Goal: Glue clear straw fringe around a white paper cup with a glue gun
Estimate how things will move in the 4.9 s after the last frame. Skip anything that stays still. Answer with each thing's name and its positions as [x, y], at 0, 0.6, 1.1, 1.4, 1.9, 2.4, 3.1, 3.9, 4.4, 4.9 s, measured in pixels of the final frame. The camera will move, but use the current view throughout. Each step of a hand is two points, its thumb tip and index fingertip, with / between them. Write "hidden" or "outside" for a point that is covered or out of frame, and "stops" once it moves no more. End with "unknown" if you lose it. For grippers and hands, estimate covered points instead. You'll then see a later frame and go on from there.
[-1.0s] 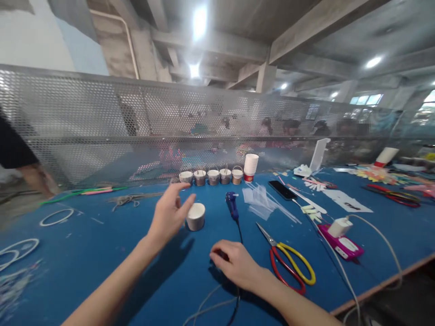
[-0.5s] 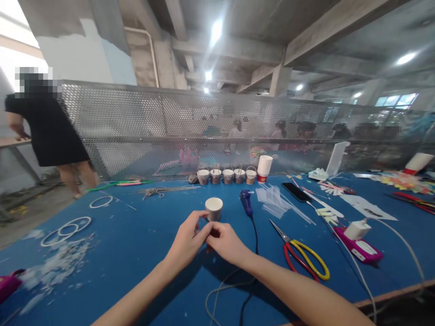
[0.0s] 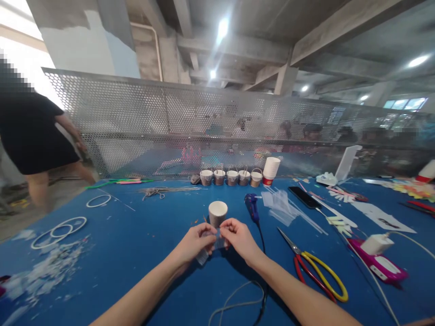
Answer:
small twine-handled cup basket: [206, 177] [206, 177] [204, 177] [204, 169] [202, 167] [204, 177] [206, 176] stops
left hand: [220, 237]/[217, 234] [214, 238]/[211, 239] [215, 239]/[210, 244] [215, 240]/[210, 244] [214, 240]/[209, 244] [213, 242]/[209, 246] [212, 240]/[211, 241] [212, 237]/[210, 238] stops
right hand: [219, 229]/[221, 229] [223, 188]/[222, 186] [200, 179]/[200, 174] [201, 178]/[201, 172] [201, 179]/[200, 174] [201, 183]/[201, 179] [207, 175]/[208, 171] [267, 230]/[258, 223] unknown

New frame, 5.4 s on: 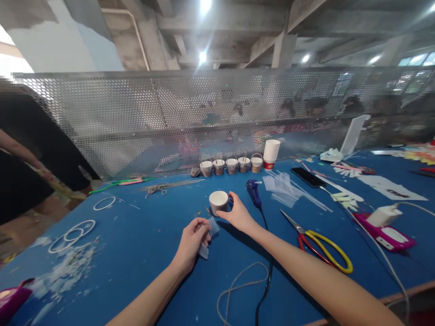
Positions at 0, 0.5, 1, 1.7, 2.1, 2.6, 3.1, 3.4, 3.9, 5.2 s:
white paper cup: [219, 203] [226, 210] [227, 209] [227, 210] [230, 210] [230, 210] [228, 210] [227, 211] [229, 214] [230, 216]
clear straw fringe strip: [209, 235] [208, 234] [207, 234] [207, 233] [208, 231] [211, 236] [210, 237] [210, 236] [213, 239] [222, 219]
left hand: [211, 225]/[209, 226] [210, 224]/[208, 225] [209, 223]/[207, 223] [210, 222]/[206, 223] [209, 222]/[206, 222] [214, 224]/[211, 227] [212, 225]/[210, 226] [212, 225]/[210, 225] [215, 226]/[215, 226] [224, 216]/[221, 212]
right hand: [218, 214]/[227, 194] [224, 221]/[229, 204] [223, 222]/[229, 203] [223, 224]/[231, 203] [233, 211]/[242, 189] [258, 187]/[243, 201] [234, 219]/[229, 208] [233, 222]/[224, 213] [232, 221]/[227, 212] [240, 205]/[241, 209]

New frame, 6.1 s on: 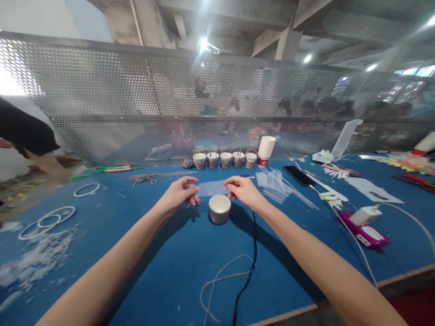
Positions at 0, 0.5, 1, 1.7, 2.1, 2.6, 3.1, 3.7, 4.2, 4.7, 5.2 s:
clear straw fringe strip: [211, 189] [218, 185] [209, 180] [208, 183] [214, 187] [208, 184] [209, 193] [211, 185] [218, 193] [219, 194] [215, 201]
left hand: [200, 189]/[199, 183] [201, 190]/[201, 187] [209, 181]/[208, 181] [211, 184]/[209, 185] [206, 184]/[207, 181] [208, 185]/[205, 187] [206, 190]/[206, 195] [205, 190]/[208, 188] [213, 193]/[216, 196] [215, 195]/[219, 196] [212, 204]/[216, 203]
right hand: [226, 186]/[224, 186] [216, 180]/[216, 179] [213, 171]/[214, 172] [213, 191]/[204, 193] [220, 182]/[215, 186] [218, 188]/[215, 194] [219, 194]/[217, 187] [219, 182]/[214, 182] [222, 192]/[221, 193] [226, 195]/[220, 193] [227, 201]/[219, 200]

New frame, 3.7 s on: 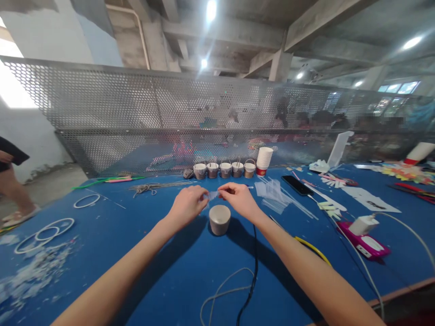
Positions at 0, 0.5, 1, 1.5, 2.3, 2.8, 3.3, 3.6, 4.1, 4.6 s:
white paper cup: [220, 220] [220, 220] [221, 220] [222, 229] [226, 228] stops
clear straw fringe strip: [212, 196] [219, 203] [220, 205] [216, 211] [218, 212] [223, 212] [219, 206] [222, 206] [223, 212] [224, 211]
left hand: [206, 200]/[209, 199] [214, 204]/[217, 206] [216, 206]/[220, 207] [213, 215]/[217, 214] [215, 215]/[213, 220] [218, 215]/[221, 219] [215, 202]/[217, 204] [221, 201]/[223, 201] [219, 209]/[221, 212] [218, 214]/[220, 218]
right hand: [220, 193]/[215, 193] [223, 203]/[221, 204] [227, 205]/[221, 203] [228, 212]/[220, 211] [232, 216]/[226, 213] [228, 211]/[225, 212] [230, 202]/[228, 202] [232, 200]/[230, 201] [232, 212]/[229, 213] [232, 213]/[227, 213]

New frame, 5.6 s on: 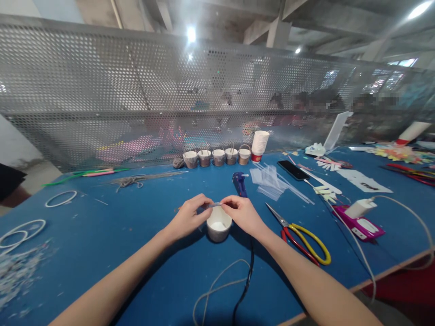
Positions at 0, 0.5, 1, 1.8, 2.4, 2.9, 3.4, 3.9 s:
clear straw fringe strip: [215, 206] [213, 206] [213, 207] [207, 216] [205, 217] [205, 218] [204, 222] [204, 225]
left hand: [209, 208]/[214, 209] [210, 207]/[215, 208] [210, 208]/[212, 210] [211, 211]/[211, 213] [214, 209]/[210, 214] [212, 214]/[213, 215] [212, 210]/[211, 212] [211, 218]/[208, 222]

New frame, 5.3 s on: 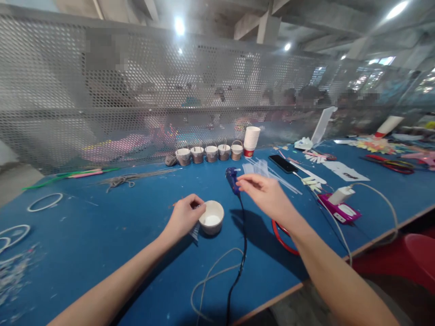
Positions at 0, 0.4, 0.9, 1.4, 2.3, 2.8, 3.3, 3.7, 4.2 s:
blue glue gun: [232, 178] [232, 178] [232, 175] [236, 184] [219, 212] [215, 216] [215, 218] [214, 220] [214, 223]
left hand: [204, 206]/[203, 210] [201, 201]/[199, 205] [195, 201]/[195, 205] [194, 204]/[197, 201] [195, 205]/[199, 203] [194, 206]/[197, 204] stops
right hand: [241, 182]/[237, 184] [284, 214]/[280, 213] [227, 178]/[229, 175] [231, 193]/[228, 194] [224, 220]/[226, 223] [223, 222]/[222, 224] [223, 222]/[222, 226] [227, 224]/[222, 227] [227, 226]/[222, 230]

